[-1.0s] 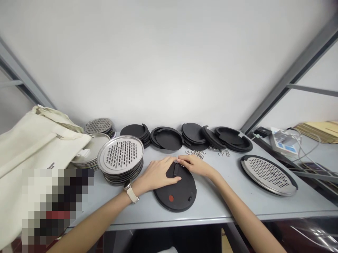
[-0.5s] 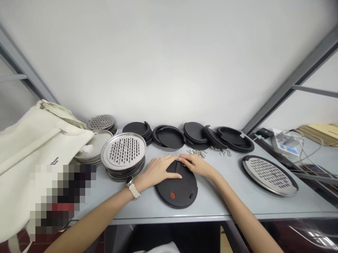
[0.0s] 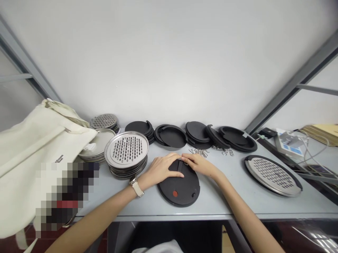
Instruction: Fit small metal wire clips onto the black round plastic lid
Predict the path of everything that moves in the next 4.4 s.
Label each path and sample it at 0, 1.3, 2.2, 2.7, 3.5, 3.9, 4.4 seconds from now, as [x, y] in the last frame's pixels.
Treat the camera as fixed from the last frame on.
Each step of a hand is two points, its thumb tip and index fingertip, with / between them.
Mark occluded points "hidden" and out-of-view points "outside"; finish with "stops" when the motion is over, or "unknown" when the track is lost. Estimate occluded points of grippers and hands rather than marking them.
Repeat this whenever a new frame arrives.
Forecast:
black round plastic lid with red dot: [179, 183] [179, 184] [180, 185] [180, 186] [176, 190] [177, 190] [172, 196]
small metal wire clip: hidden [181, 158] [181, 158] [181, 159] [183, 164] [185, 164] [185, 168]
left hand: [185, 176]/[184, 158] [184, 176]/[184, 160] [184, 176]/[184, 160] [184, 175]/[180, 163] [182, 181]/[179, 170] [183, 177]/[180, 171] [181, 185]/[175, 180]
right hand: [182, 158]/[182, 164] [183, 158]/[186, 167] [183, 160]/[188, 167] [186, 163]/[189, 164] [187, 167]/[185, 163] stops

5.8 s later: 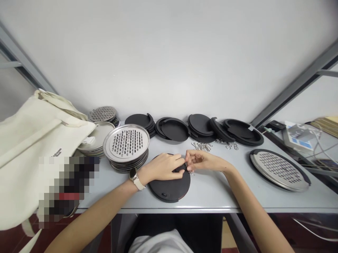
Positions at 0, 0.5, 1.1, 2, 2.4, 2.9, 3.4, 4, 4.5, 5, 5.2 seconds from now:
small metal wire clip: [189, 168] [187, 166] [188, 169] [190, 174] stops
left hand: [182, 171]/[179, 167] [183, 170]/[180, 167] [182, 173]/[180, 169] [183, 177]/[177, 173] stops
right hand: [190, 169]/[189, 164] [189, 167]/[188, 165] [192, 172]/[188, 166] [191, 174]/[187, 172] stops

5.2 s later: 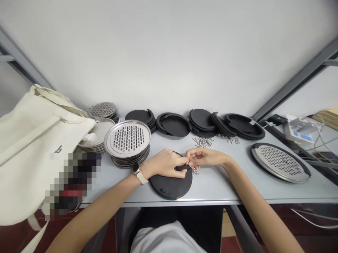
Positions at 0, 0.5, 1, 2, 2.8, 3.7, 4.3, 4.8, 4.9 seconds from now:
right hand: [191, 165]/[189, 166] [190, 165]/[189, 164] [191, 165]/[191, 165] [193, 165]/[190, 164] [195, 167]/[188, 165] stops

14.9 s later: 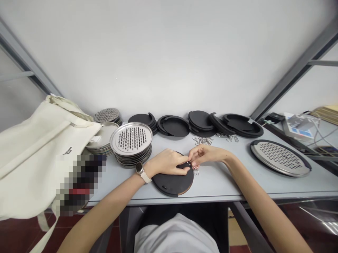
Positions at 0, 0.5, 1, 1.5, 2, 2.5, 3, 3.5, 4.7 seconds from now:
right hand: [196, 165]/[189, 164] [195, 165]/[190, 164] [201, 172]/[190, 164] [200, 171]/[190, 163] stops

